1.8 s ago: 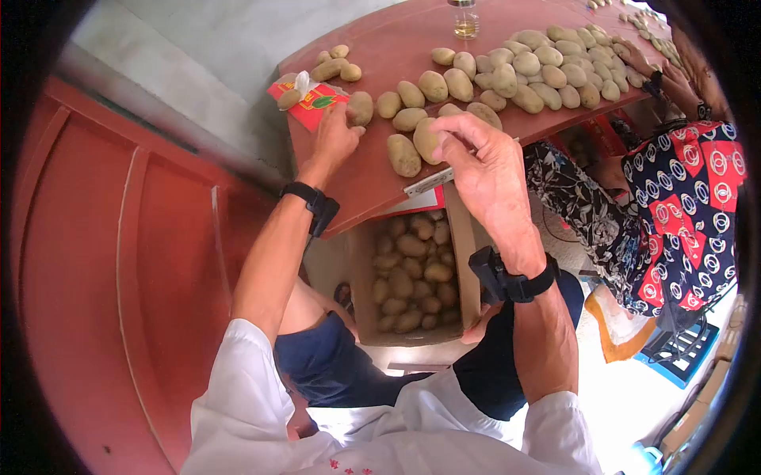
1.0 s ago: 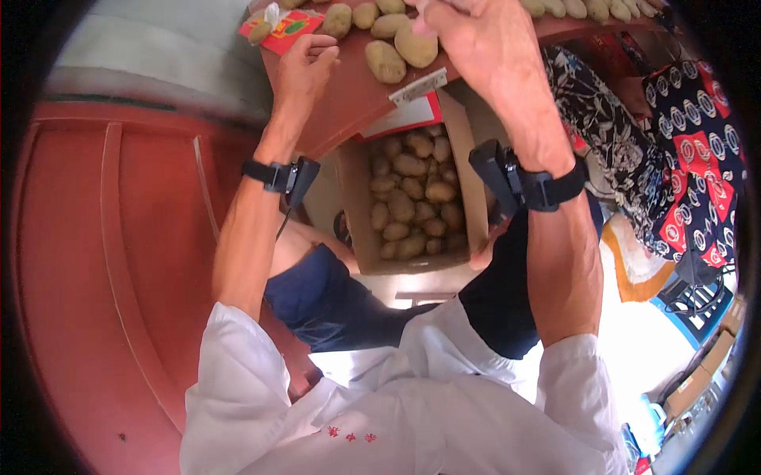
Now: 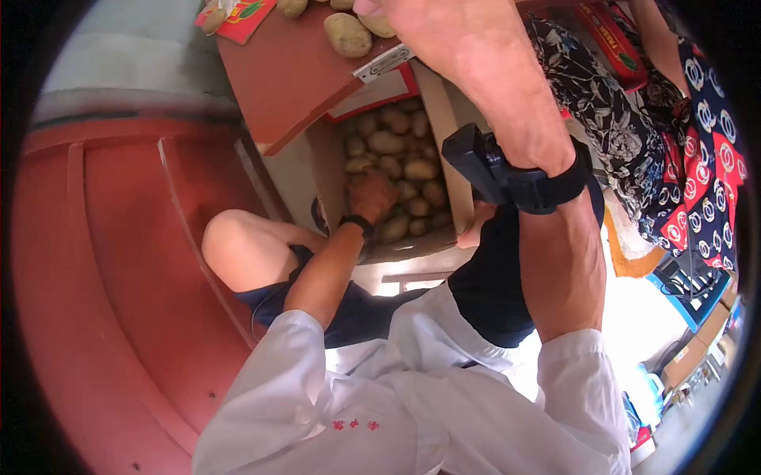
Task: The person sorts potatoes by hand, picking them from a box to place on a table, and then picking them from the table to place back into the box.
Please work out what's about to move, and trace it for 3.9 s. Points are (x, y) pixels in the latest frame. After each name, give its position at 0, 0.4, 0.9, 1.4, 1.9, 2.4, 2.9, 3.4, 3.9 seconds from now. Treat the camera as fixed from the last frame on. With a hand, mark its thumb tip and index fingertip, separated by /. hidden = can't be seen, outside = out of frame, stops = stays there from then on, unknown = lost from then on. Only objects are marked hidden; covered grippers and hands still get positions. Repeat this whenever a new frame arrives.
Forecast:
large oval potato: hidden (389, 174) (401, 170) (294, 99) (309, 32) stops
left hand: (396, 193)/(373, 171) (398, 193)/(379, 164) (414, 195)/(383, 154) (305, 120)/(272, 79) (308, 51)/(287, 25) (342, 105)/(342, 90) (395, 207)/(393, 202) (399, 241)/(392, 227) (402, 230)/(399, 217)
right hand: outside outside outside outside outside outside outside outside/(370, 6) outside

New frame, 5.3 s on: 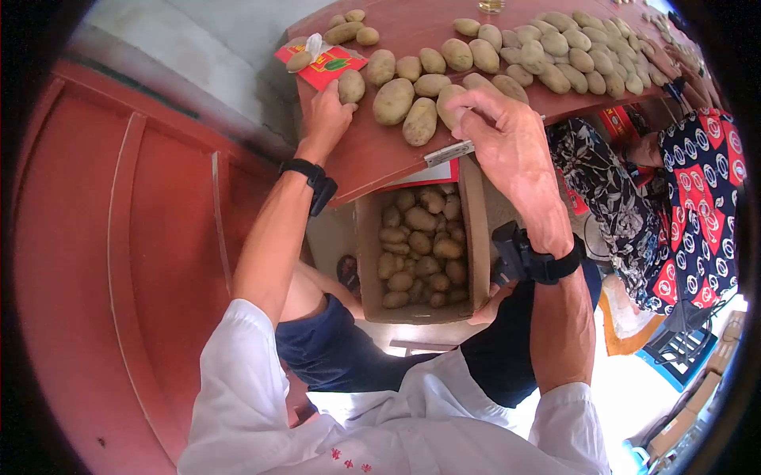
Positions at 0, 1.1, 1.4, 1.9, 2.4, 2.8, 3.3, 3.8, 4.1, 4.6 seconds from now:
tan oblong potato: (351, 87) (366, 78) stops
small yellow potato: hidden hidden hidden hidden (440, 244) (365, 154) (368, 120) (362, 114) (378, 99) (378, 99)
left hand: (360, 108)/(338, 79) (439, 236)/(434, 234) (447, 253)/(450, 232) (449, 264)/(442, 246) (454, 252)/(434, 242) (382, 163)/(357, 149) (368, 136)/(348, 116) (363, 129)/(344, 102) (359, 128)/(346, 107) (421, 225)/(421, 221)
right hand: (467, 115)/(457, 109) (488, 85)/(481, 87) (494, 83)/(490, 85) (494, 88)/(489, 89) (484, 88)/(476, 85) (476, 102)/(465, 96) (470, 119)/(457, 111) (462, 122)/(450, 115) (463, 107)/(454, 101) (477, 99)/(483, 112)

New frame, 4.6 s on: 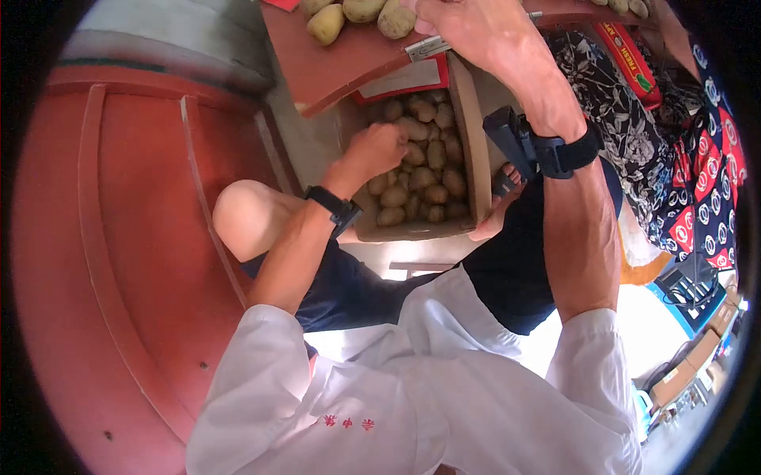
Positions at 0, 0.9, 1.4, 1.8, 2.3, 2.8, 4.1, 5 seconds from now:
long yellowish potato: hidden hidden (440, 177) (425, 118) (377, 32) (377, 17) (370, 18) (370, 18)
left hand: (400, 148)/(401, 143) (435, 212)/(439, 186) (442, 193)/(439, 167) (419, 146)/(427, 106) (377, 54)/(367, 17) (377, 38)/(357, 10) (390, 176)/(389, 171) (424, 179)/(426, 145)
right hand: (430, 0)/(443, 14) outside outside outside outside outside/(437, 0) outside/(461, 8) (450, 3)/(444, 4)

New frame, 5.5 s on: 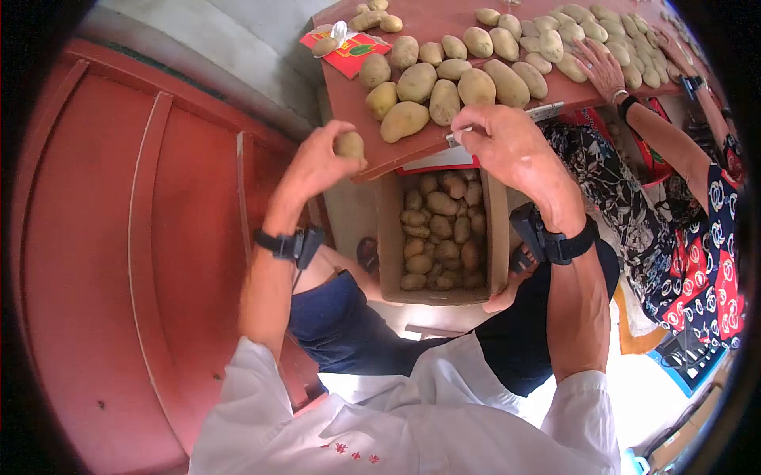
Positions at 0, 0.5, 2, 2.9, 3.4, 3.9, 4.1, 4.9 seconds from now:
small brown potato: (350, 147) (351, 99) (345, 103) stops
plump tan potato: hidden hidden hidden (452, 249) (341, 150) (348, 139) (352, 129) (354, 132)
left hand: (362, 165)/(353, 131) (360, 114)/(343, 85) (469, 255)/(470, 248) (448, 254)/(441, 229) (332, 157)/(327, 136) (348, 153)/(335, 134) (355, 142)/(337, 128) (419, 236)/(415, 235)
right hand: (464, 133)/(462, 130) (460, 137)/(460, 129) (452, 162)/(456, 161) (444, 153)/(447, 145) (447, 155)/(446, 146) (440, 157)/(441, 150) (438, 157)/(437, 151) (444, 162)/(448, 161)

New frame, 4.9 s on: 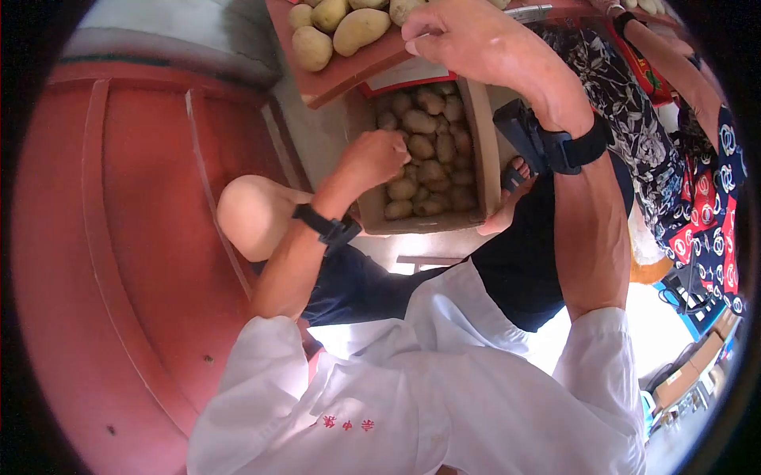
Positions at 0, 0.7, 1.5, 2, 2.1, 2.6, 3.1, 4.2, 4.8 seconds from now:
tan oval potato: hidden hidden (434, 168) (370, 89) (342, 61) outside stops
left hand: (401, 149)/(396, 149) (403, 194)/(401, 185) (432, 182)/(420, 158) (375, 101)/(353, 71) (350, 72)/(329, 48) outside outside outside outside
right hand: (426, 42)/(431, 44) (447, 28)/(450, 29) (435, 30)/(434, 23) (459, 35)/(451, 23) (459, 33)/(453, 24) (441, 28)/(441, 26) (436, 32)/(436, 30) (395, 194)/(393, 188) (394, 205)/(402, 201)

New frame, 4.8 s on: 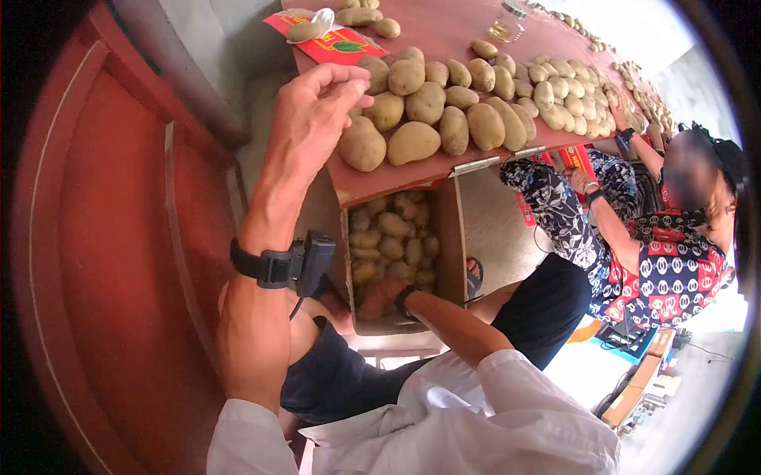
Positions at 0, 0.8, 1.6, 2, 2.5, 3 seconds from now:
light brown potato: hidden (385, 255) (287, 121) (306, 113) hidden hidden
left hand: (361, 79)/(367, 79) (315, 83)/(324, 78) (210, 135)/(229, 120) (243, 112)/(258, 101) (297, 85)/(310, 87) (307, 94)/(320, 92)
right hand: (364, 309)/(367, 303) (398, 276)/(370, 233) (303, 140)/(282, 98) (330, 125)/(310, 86) (382, 276)/(368, 263) (392, 322)/(383, 317)

